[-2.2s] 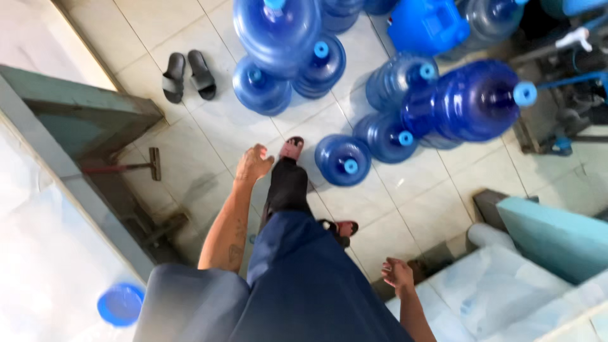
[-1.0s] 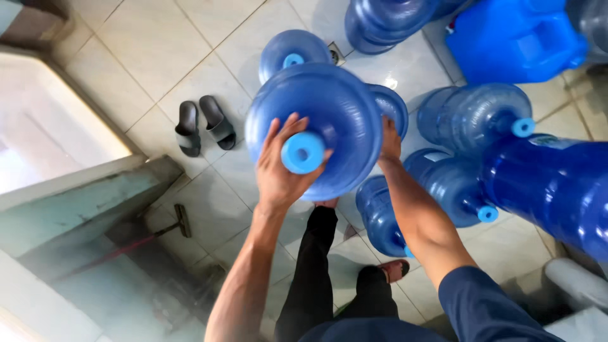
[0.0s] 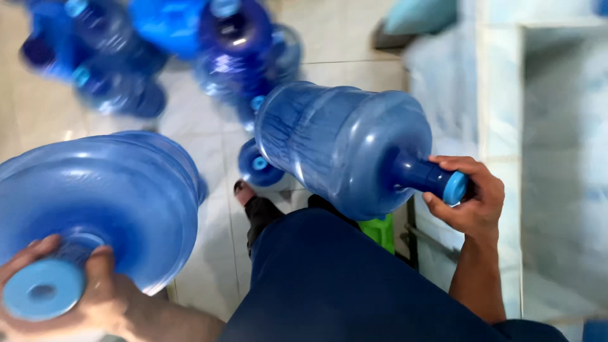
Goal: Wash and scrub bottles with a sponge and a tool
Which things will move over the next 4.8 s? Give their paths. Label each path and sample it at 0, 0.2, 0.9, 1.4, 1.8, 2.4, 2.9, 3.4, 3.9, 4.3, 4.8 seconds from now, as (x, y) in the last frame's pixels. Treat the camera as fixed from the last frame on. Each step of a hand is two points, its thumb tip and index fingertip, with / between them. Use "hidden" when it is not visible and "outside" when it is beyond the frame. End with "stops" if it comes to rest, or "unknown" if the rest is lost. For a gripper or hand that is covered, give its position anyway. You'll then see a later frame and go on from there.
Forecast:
large blue water bottle: (95, 214) (284, 91) outside outside (576, 77) (568, 84) (569, 82) (570, 79) (570, 79) (567, 82) (562, 134)
large blue water bottle: (347, 147) (550, 189) (596, 169) outside (598, 157) (581, 167) (573, 158) (572, 156) (567, 163) (562, 180) (537, 257)
blue printed plastic neck seal: (74, 253) (221, 142) outside hidden hidden hidden hidden hidden hidden hidden hidden
left hand: (104, 246)/(50, 249) (246, 158)/(224, 149) outside outside (581, 92)/(598, 78) (570, 93)/(588, 83) (571, 90)/(590, 80) (574, 88)/(592, 78) (573, 88)/(591, 79) (572, 91)/(589, 78) (579, 153)/(583, 141)
right hand: (424, 191)/(447, 164) (554, 274)/(606, 261) unknown

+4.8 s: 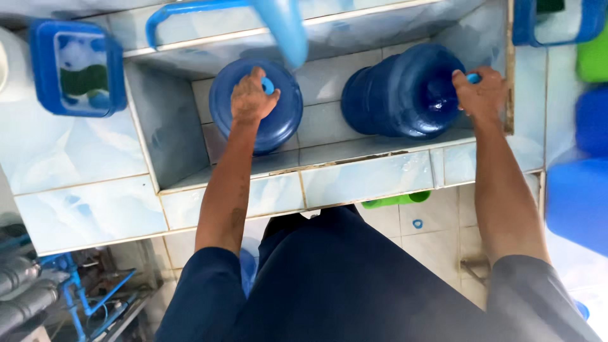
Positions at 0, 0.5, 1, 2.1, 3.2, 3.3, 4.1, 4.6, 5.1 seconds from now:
large blue water bottle: (257, 105) (297, 97) (290, 88) (293, 88) (240, 124) (241, 122) (242, 121) (243, 118) (248, 118)
thin metal blade tool: (432, 169) (432, 169) (432, 169) (432, 169) (278, 136) (263, 131) (250, 133) (251, 126) (259, 127)
left hand: (277, 90)/(262, 79) (303, 72)/(281, 53) (307, 67)/(286, 55) (299, 74)/(293, 67) (243, 105)/(241, 116) (243, 99)/(248, 117) (231, 95)/(247, 105) (234, 95)/(252, 108) (239, 96)/(255, 106)
right hand: (456, 72)/(460, 83) (437, 70)/(450, 75) (438, 70)/(453, 74) (433, 167)/(448, 159) (277, 138)/(274, 139) (264, 134)/(262, 138) (249, 130)/(245, 136) (257, 128)/(250, 135) (261, 128)/(256, 135)

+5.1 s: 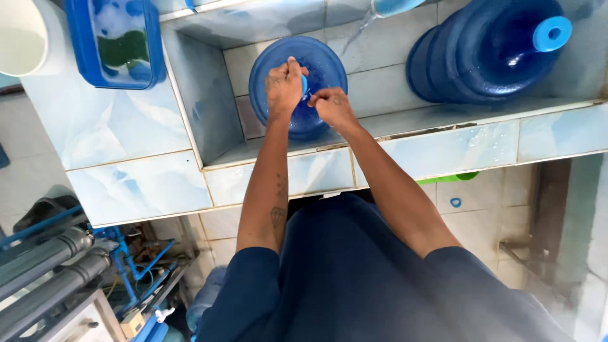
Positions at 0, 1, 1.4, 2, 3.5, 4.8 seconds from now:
large blue water bottle: (298, 87) (294, 86) (294, 88) (313, 92) (340, 58) (250, 100)
thin metal blade tool: (310, 97) (300, 109) (370, 135) (484, 199) hidden hidden
blue printed plastic neck seal: hidden (297, 105) (359, 131) (463, 193) hidden hidden
left hand: (290, 61)/(306, 73) (295, 57)/(303, 68) (294, 69)/(296, 66) (302, 85)/(288, 74) (359, 28)/(334, 3) (252, 93)/(236, 87)
right hand: (313, 99)/(307, 107) (296, 114)/(300, 118) (362, 139)/(365, 139) (469, 193)/(472, 195) (525, 183)/(517, 183) outside

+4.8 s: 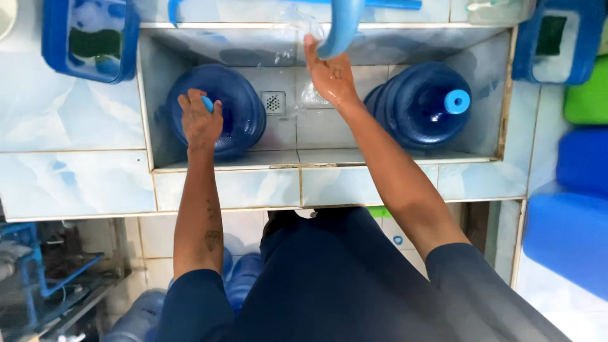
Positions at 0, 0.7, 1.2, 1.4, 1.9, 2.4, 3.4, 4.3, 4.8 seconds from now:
large blue water bottle: (218, 111) (224, 110) (228, 111) (229, 111) (239, 118) (238, 112) (198, 113) (185, 121) (194, 110)
yellow and green sponge: (94, 43) (94, 43) (94, 43) (94, 43) (94, 43) (94, 43) (94, 43) (91, 50) (247, 86)
right hand: (308, 42)/(307, 36) (450, 177)/(453, 173) (470, 153)/(482, 142) (527, 83)/(543, 72) (526, 44)/(556, 23) (526, 51)/(570, 37) (239, 8)/(241, 14) (95, 58)/(90, 42) (240, 75)/(245, 79)

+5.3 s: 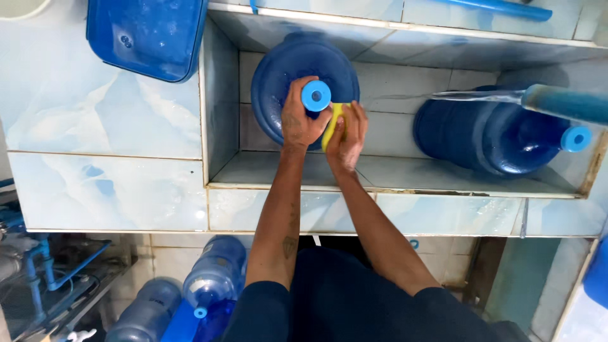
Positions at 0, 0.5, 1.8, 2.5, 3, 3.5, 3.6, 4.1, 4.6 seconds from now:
large blue water bottle: (305, 93) (305, 89) (319, 100) (319, 96) (327, 100) (322, 99) (328, 92) stops
yellow and green sponge: (333, 125) hidden (340, 134) (342, 54) (366, 84) (340, 80) (348, 125) (333, 132) (341, 123)
left hand: (330, 105)/(318, 78) (330, 103)/(313, 77) (347, 92)/(329, 77) (348, 97)/(337, 89) (354, 122)/(361, 92) (347, 93)/(333, 89) (355, 96)/(337, 88) (308, 62)/(291, 59) (302, 61)/(287, 59)
right hand: (339, 120)/(341, 106) (325, 114)/(332, 86) (340, 133)/(354, 109) (340, 90)/(350, 55) (358, 104)/(370, 79) (340, 101)/(345, 72) (340, 139)/(350, 114) (324, 143)/(347, 106) (325, 132)/(352, 97)

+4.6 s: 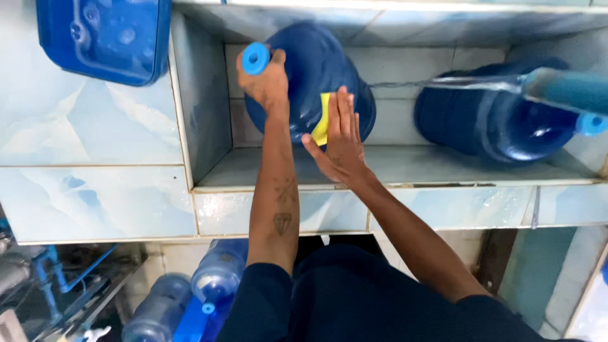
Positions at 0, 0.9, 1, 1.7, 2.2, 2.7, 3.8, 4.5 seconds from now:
large blue water bottle: (310, 87) (323, 97) (322, 95) (328, 100) (324, 99) (318, 95) (317, 102) (311, 106)
yellow and green sponge: (323, 119) (338, 107) (334, 112) (347, 70) (346, 104) (345, 109) (401, 82) (428, 116)
left hand: (276, 53)/(259, 52) (273, 61)/(254, 67) (271, 69)/(255, 71) (282, 78)/(262, 64) (265, 61)/(244, 76) (252, 68)/(234, 80) (230, 87)/(220, 80) (182, 53)/(169, 52)
right hand: (303, 131)/(333, 89) (328, 107)/(348, 79) (315, 120)/(345, 85) (337, 73)/(354, 55) (333, 110)/(355, 83) (324, 119)/(350, 89) (399, 56)/(387, 77) (457, 84)/(420, 121)

